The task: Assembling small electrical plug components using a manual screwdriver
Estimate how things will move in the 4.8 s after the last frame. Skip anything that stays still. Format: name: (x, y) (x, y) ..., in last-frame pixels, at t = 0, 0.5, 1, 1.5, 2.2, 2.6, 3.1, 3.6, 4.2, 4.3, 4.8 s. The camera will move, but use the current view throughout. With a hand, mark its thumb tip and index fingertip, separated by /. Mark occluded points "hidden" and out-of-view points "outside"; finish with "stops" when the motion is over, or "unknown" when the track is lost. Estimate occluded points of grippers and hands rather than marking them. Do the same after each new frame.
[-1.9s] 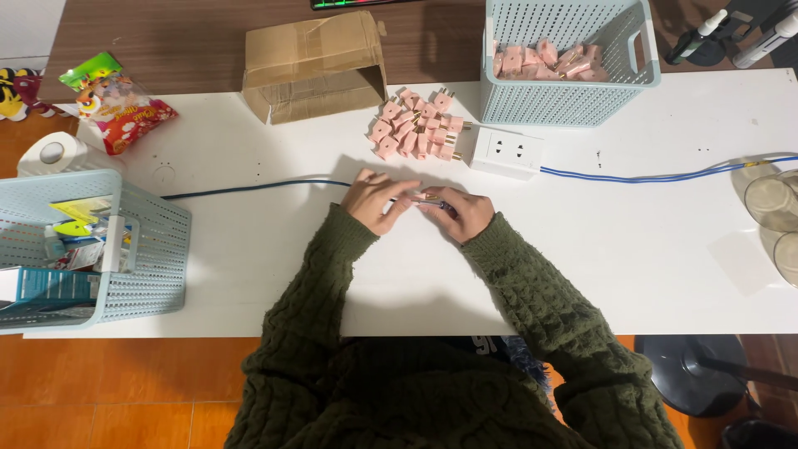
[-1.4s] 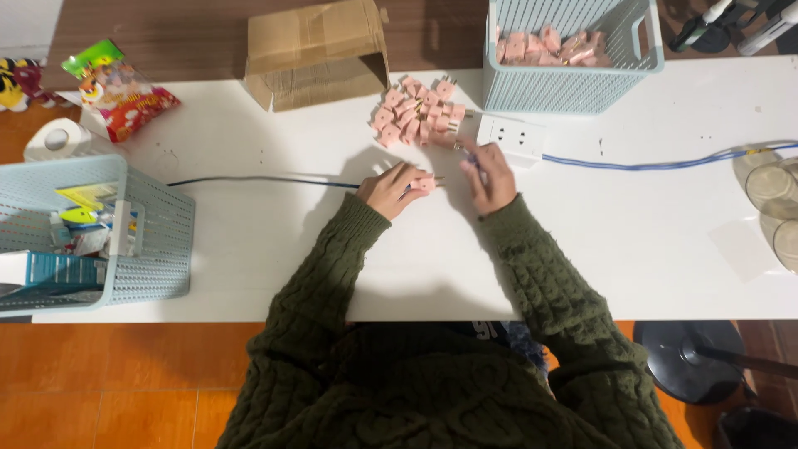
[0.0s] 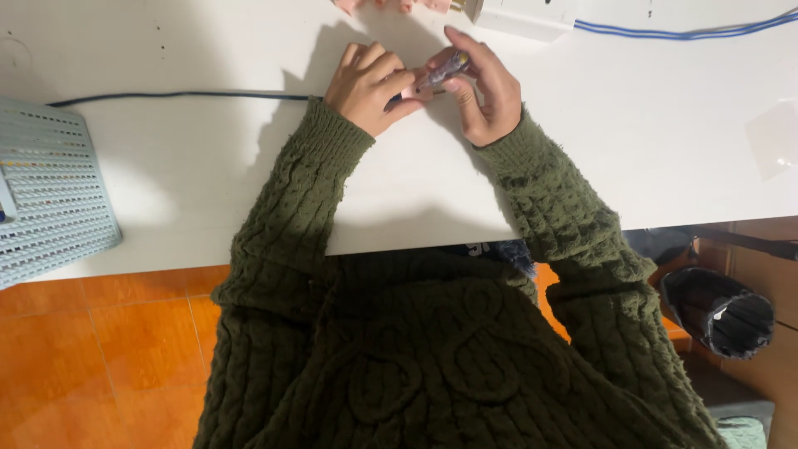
small clear-handled screwdriver: (444, 70) (416, 91) (422, 96) (432, 95) (438, 90) (440, 87) (436, 95) (433, 96) (437, 93) (435, 99) (430, 97)
pink plug body with prongs: (423, 89) (413, 107) (418, 109) stops
pink plug cover: (421, 87) hidden hidden hidden (420, 104) (419, 103) hidden hidden (419, 105) stops
left hand: (422, 105)/(405, 83) (421, 111)/(409, 94) (423, 116)/(411, 101) stops
right hand: (454, 77)/(452, 35) (411, 93)/(400, 72) (417, 99)/(411, 77) (427, 101)/(419, 71) (437, 96)/(428, 65) (431, 97)/(427, 61) (423, 99)/(420, 70) (425, 99)/(420, 71) (434, 99)/(424, 64) (427, 100)/(421, 72) (430, 98)/(422, 72)

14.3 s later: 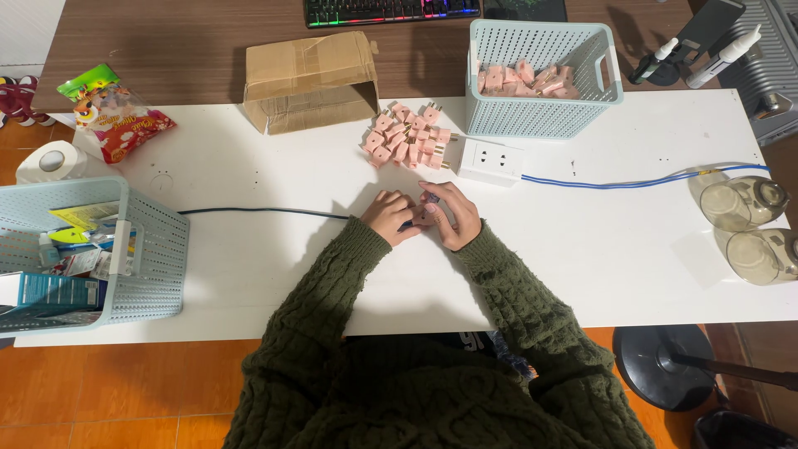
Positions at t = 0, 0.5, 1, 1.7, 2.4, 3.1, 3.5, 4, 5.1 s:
small clear-handled screwdriver: (429, 200) (425, 205) (432, 197) (460, 185) (454, 219) (452, 219) (456, 216) (448, 219) (441, 218)
pink plug body with prongs: (421, 218) (420, 219) (423, 215) (420, 207) (411, 205) (405, 205) (390, 190) (383, 188) (384, 192)
pink plug cover: (421, 217) (422, 215) (423, 214) (420, 206) (409, 205) (404, 204) (389, 190) (381, 188) (383, 192)
dark blue cable: (282, 210) (281, 210) (284, 208) (281, 198) (278, 207) (275, 205) (271, 201) (265, 200) (269, 206)
left hand: (423, 229)/(415, 217) (424, 229)/(413, 218) (421, 227)/(413, 217) (420, 206)/(419, 197) (399, 192)/(411, 182) (393, 190)/(405, 181) (381, 178)/(388, 169) (367, 173)/(382, 166) (371, 179)/(385, 171)
right hand: (429, 204)/(422, 184) (423, 208)/(417, 188) (431, 201)/(423, 182) (448, 190)/(455, 162) (429, 213)/(428, 209) (425, 216)/(423, 212) (430, 215)/(430, 206) (420, 217)/(411, 209) (417, 219)/(413, 212)

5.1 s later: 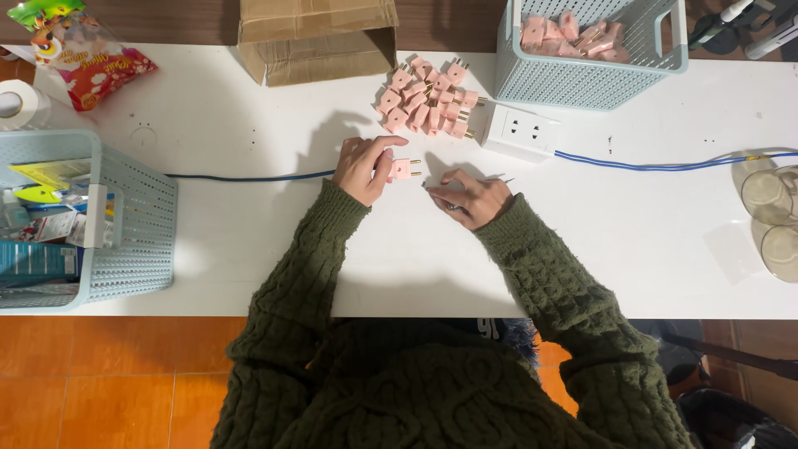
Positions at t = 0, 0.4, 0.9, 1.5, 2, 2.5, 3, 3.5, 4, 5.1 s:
small clear-handled screwdriver: (464, 201) (463, 203) (452, 197) (459, 204) (454, 208) (459, 202) (482, 182) (485, 161) (458, 178) (449, 193)
pink plug body with prongs: (401, 168) (398, 162) (398, 167) (423, 202) (425, 213) (429, 207) stops
pink plug cover: (400, 168) (397, 161) (397, 166) (423, 200) (425, 211) (429, 205) (451, 178) (464, 172) hidden hidden
dark blue cable: (272, 178) (268, 176) (267, 176) (282, 185) (287, 186) (297, 188) (296, 188) (299, 189) (294, 191) (292, 193)
tiny metal screw: (424, 185) (423, 181) hidden hidden (407, 176) stops
left hand: (388, 153)/(404, 144) (385, 145)/(400, 136) (387, 150)/(400, 139) (417, 184)/(426, 174) (387, 160)/(386, 164) (415, 222)/(416, 196) (426, 221)/(424, 197) (434, 214)/(432, 203) (431, 209)/(426, 197) (433, 210)/(420, 199)
right hand: (438, 201)/(432, 192) (434, 202)/(429, 193) (428, 196)/(420, 184) (427, 213)/(429, 188) (426, 222)/(429, 198) (430, 217)/(431, 194) (452, 183)/(452, 171) (472, 167)/(469, 148) (458, 181)/(454, 155) (444, 195)/(439, 171)

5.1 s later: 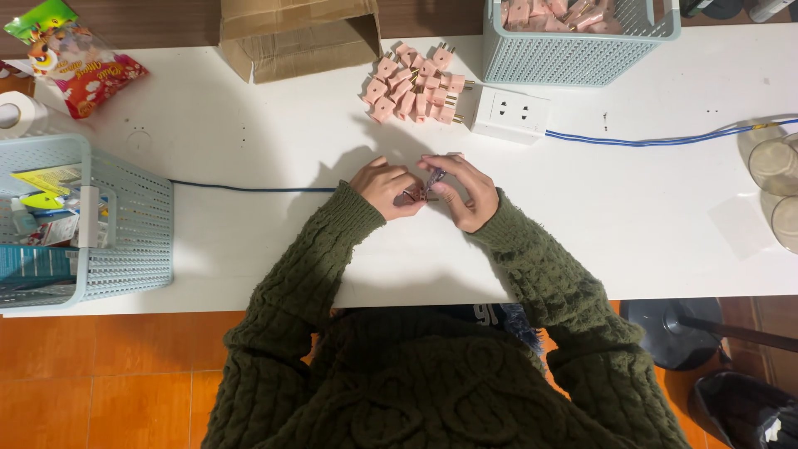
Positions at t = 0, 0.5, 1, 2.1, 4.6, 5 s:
small clear-handled screwdriver: (434, 181) (436, 178) (433, 182) (459, 180) (617, 307) (619, 239)
left hand: (425, 200)/(411, 189) (425, 201)/(410, 190) (425, 200)/(419, 188) (379, 168)/(382, 152) (415, 202)/(414, 197) (416, 205)/(410, 198)
right hand: (429, 183)/(422, 159) (434, 183)/(429, 161) (426, 189)/(425, 167) (428, 181)/(431, 176) (606, 356)/(635, 345) (570, 261)/(582, 265)

